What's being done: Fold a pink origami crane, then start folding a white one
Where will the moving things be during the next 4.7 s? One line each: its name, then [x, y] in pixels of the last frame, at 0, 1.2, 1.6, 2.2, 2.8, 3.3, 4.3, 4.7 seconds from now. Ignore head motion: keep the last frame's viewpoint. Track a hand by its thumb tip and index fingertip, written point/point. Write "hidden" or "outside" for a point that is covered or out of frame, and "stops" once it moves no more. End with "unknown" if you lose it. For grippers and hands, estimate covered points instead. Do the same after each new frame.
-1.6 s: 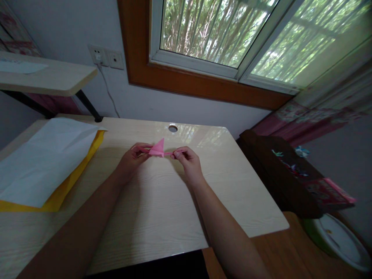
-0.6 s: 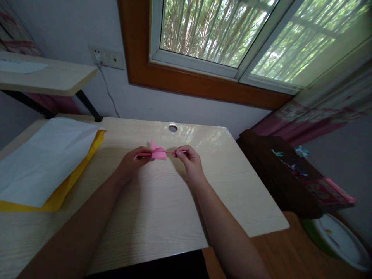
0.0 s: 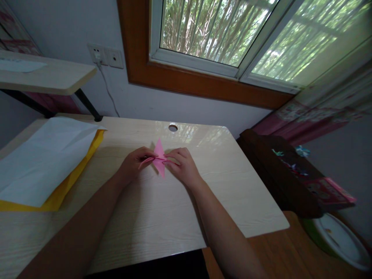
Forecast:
left hand: [155, 159]/[157, 157] [159, 163]/[160, 162] [160, 164]/[161, 163] [158, 163]/[158, 163] [158, 165]/[160, 164] [158, 162]/[159, 157] [155, 157]/[153, 156] [157, 159]/[157, 156]
right hand: [165, 163]/[164, 157] [164, 164]/[162, 162] [163, 165]/[161, 164] [166, 163]/[165, 161] [169, 166]/[165, 159] [167, 164]/[165, 160] [166, 159]/[166, 156] [168, 156]/[169, 154]

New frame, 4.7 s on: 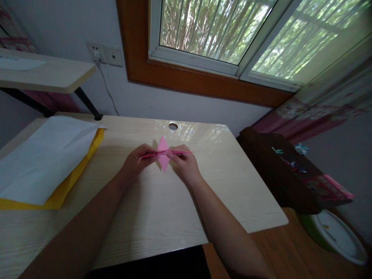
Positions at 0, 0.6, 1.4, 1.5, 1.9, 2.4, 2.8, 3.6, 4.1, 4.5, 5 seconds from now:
pink origami crane: [163, 154] [164, 156] [162, 156] [161, 156] [160, 155] [160, 156] [160, 156] [159, 159] [159, 163] [155, 152] [157, 153]
left hand: [158, 157]/[158, 154] [157, 161]/[162, 159] [159, 160]/[159, 157] [157, 159]/[158, 156] [151, 156]/[153, 152] [152, 155]/[154, 153] [153, 156]/[154, 153] [154, 157]/[157, 149] [156, 165]/[157, 162] [152, 157]/[150, 152] [155, 156]/[152, 151]
right hand: [169, 155]/[169, 153] [169, 156]/[169, 152] [167, 158]/[166, 157] [167, 159]/[166, 157] [170, 158]/[168, 156] [170, 159]/[168, 156] [168, 160]/[166, 158] [170, 163]/[165, 164] [169, 162]/[164, 160] [171, 154]/[175, 143] [164, 163]/[169, 156]

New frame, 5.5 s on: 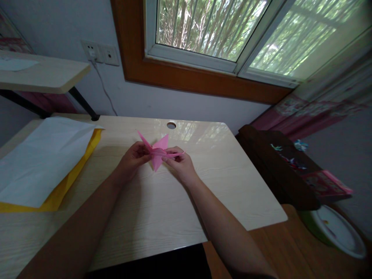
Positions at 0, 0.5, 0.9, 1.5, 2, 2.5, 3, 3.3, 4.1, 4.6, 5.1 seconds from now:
left hand: [153, 157]/[151, 147] [153, 157]/[152, 154] [154, 156]/[152, 155] [151, 153]/[148, 154] [151, 153]/[147, 153] [151, 153]/[149, 152] [150, 150]/[147, 148] [152, 154]/[149, 150] [152, 153]/[148, 151] stops
right hand: [163, 158]/[164, 153] [164, 156]/[165, 155] [165, 155]/[165, 155] [169, 153]/[180, 139] [173, 150]/[175, 148] [175, 149]/[175, 151] [173, 151]/[171, 152] [170, 154]/[168, 154] [172, 151]/[169, 150] [172, 152]/[170, 152] [171, 153]/[170, 148]

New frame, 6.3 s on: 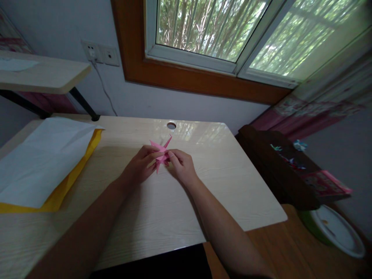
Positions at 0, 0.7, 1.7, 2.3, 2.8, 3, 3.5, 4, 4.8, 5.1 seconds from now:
pink origami crane: [162, 153] [164, 157] [161, 162] [161, 160] [159, 161] [158, 160] [153, 150] [159, 156] stops
left hand: [159, 162]/[165, 155] [147, 153]/[143, 138] [155, 153]/[158, 154] [158, 158]/[157, 157] [159, 163]/[160, 158] [157, 159]/[156, 159] [149, 150]/[146, 148] [154, 156]/[151, 153] stops
right hand: [169, 154]/[164, 156] [169, 154]/[167, 155] [165, 163]/[163, 164] [164, 163]/[163, 163] [163, 163]/[163, 158] [165, 161]/[165, 153] [168, 155]/[169, 146] [168, 154]/[166, 150] [166, 156]/[166, 157] [166, 157]/[166, 157]

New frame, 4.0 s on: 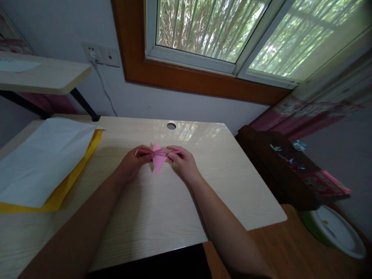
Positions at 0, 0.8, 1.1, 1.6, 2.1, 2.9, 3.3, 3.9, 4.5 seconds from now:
pink origami crane: [159, 156] [160, 157] [159, 157] [162, 155] [160, 159] [160, 164] [160, 167] [191, 155] [219, 151]
left hand: [154, 156]/[151, 153] [154, 156]/[151, 154] [154, 156]/[152, 154] [156, 156]/[156, 149] [155, 157]/[153, 157] [160, 163]/[158, 164] [159, 163]/[155, 167] [157, 161]/[160, 152] [158, 161]/[162, 156]
right hand: [168, 154]/[166, 150] [166, 156]/[165, 157] [166, 157]/[166, 157] [167, 157]/[168, 157] [167, 158]/[168, 157] [162, 163]/[165, 165] [165, 166]/[168, 168] [196, 153]/[199, 157] [221, 150]/[225, 154]

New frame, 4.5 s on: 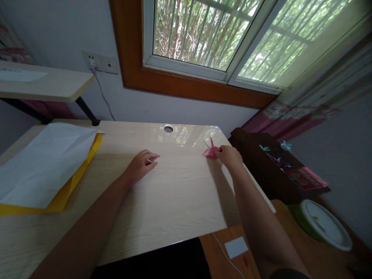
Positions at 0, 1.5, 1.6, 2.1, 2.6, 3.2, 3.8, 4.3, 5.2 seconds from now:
left hand: [156, 162]/[160, 157] [157, 162]/[160, 160] [157, 162]/[160, 160] [153, 158]/[157, 156] [141, 150]/[145, 145] [98, 145]/[81, 133] [96, 151]/[84, 140] [91, 151]/[86, 144] [96, 148]/[94, 139]
right hand: [215, 151]/[218, 154] [218, 150]/[219, 157] [216, 155]/[218, 162] [187, 171]/[188, 172] [174, 156]/[177, 157] [178, 154]/[177, 155] [193, 151]/[191, 150] [190, 150]/[188, 151] [187, 151]/[186, 152]

